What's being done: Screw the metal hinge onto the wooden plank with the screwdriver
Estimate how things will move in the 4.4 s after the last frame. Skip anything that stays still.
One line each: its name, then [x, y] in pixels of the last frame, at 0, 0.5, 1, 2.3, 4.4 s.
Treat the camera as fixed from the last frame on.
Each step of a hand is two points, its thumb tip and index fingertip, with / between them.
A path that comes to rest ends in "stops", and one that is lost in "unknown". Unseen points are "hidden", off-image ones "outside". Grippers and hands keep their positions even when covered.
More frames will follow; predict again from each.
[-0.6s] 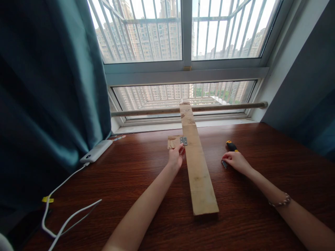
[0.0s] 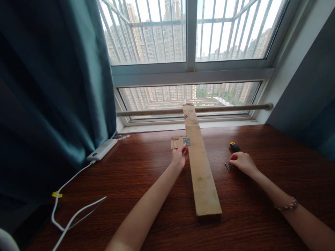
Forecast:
black and yellow screwdriver: [239, 151] [239, 151] [239, 151] [239, 151] [202, 128]
dark metal screw: [229, 163] [226, 157] [190, 144] hidden hidden
right hand: [231, 160]/[231, 161] [226, 155]/[227, 154] [193, 143]/[192, 142] [197, 140]/[197, 134] [207, 126]/[211, 124]

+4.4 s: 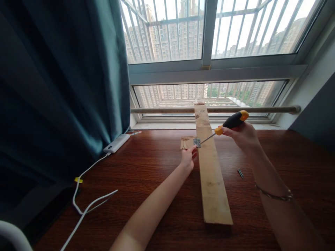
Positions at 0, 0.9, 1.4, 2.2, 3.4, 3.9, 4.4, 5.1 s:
black and yellow screwdriver: [219, 130] [217, 132] [217, 131] [216, 131] [217, 131] [216, 132] [217, 129] [261, 143]
right hand: [222, 128]/[226, 126] [217, 128]/[224, 127] [217, 127]/[225, 127] [217, 127]/[226, 127] [215, 128]/[226, 124] [216, 132]/[220, 125] [216, 130]/[220, 124] [251, 131]/[255, 135]

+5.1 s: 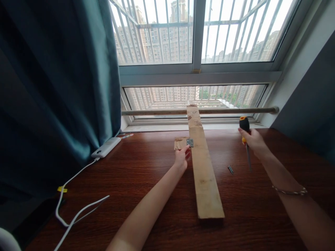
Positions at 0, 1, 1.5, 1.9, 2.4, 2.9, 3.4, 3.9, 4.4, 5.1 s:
black and yellow screwdriver: [245, 139] [249, 159] [247, 155] [251, 162] stops
dark metal screw: [231, 169] [231, 169] [231, 169] [231, 169] [231, 168] [217, 144] [191, 140] stops
right hand: [238, 130]/[242, 133] [242, 157]/[246, 154] [241, 155]/[246, 152] [231, 164]/[230, 165] [233, 167]/[232, 168] [218, 147]/[216, 143] [191, 136]/[191, 135] [191, 138]/[189, 137] stops

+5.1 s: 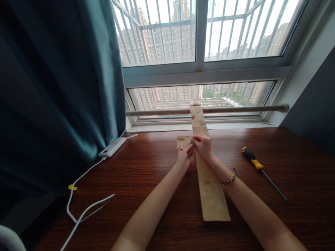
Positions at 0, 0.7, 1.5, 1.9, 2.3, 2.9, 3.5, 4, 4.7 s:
left hand: [193, 145]/[190, 143] [193, 144]/[191, 142] [193, 145]/[191, 143] [193, 145]/[191, 144] [193, 145]/[191, 143] [192, 145]/[191, 144] [180, 141]/[181, 142] [193, 138]/[193, 138] [194, 138]/[191, 139]
right hand: [194, 138]/[191, 138] [193, 139]/[193, 142] [193, 139]/[192, 140] [193, 139]/[192, 140] [192, 139]/[191, 137] [191, 141]/[192, 136] [190, 151]/[193, 131] [190, 151]/[192, 134] [189, 151]/[192, 135]

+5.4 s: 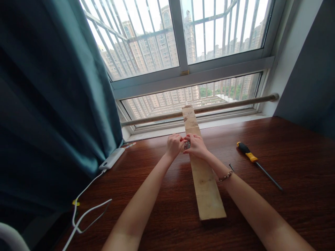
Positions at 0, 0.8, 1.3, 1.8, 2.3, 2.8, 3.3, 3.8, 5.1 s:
dark metal screw: [231, 167] hidden hidden [214, 137] [181, 141] [184, 144] [186, 145] hidden hidden
left hand: [186, 141]/[185, 142] [245, 159]/[245, 155] [245, 166]/[242, 158] [212, 137]/[215, 133] [183, 142]/[182, 140] [184, 146]/[186, 145] [184, 148]/[189, 148] [172, 138]/[170, 137] [185, 144]/[184, 144]

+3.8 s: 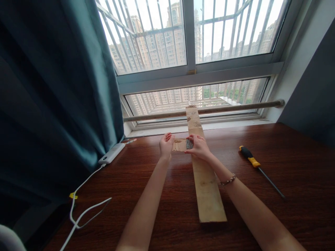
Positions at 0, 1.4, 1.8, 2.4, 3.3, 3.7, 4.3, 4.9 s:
black and yellow screwdriver: [254, 162] [254, 162] [254, 161] [247, 128] [201, 125] [200, 126] [197, 128] [195, 129]
left hand: [175, 137]/[173, 135] [188, 144]/[187, 144] stops
right hand: [186, 151]/[188, 138] [225, 139]/[231, 146] [251, 163]/[257, 162] [245, 127]/[245, 130] [200, 122]/[202, 124] [198, 123]/[202, 124] [196, 127]/[198, 128] [194, 128]/[199, 124]

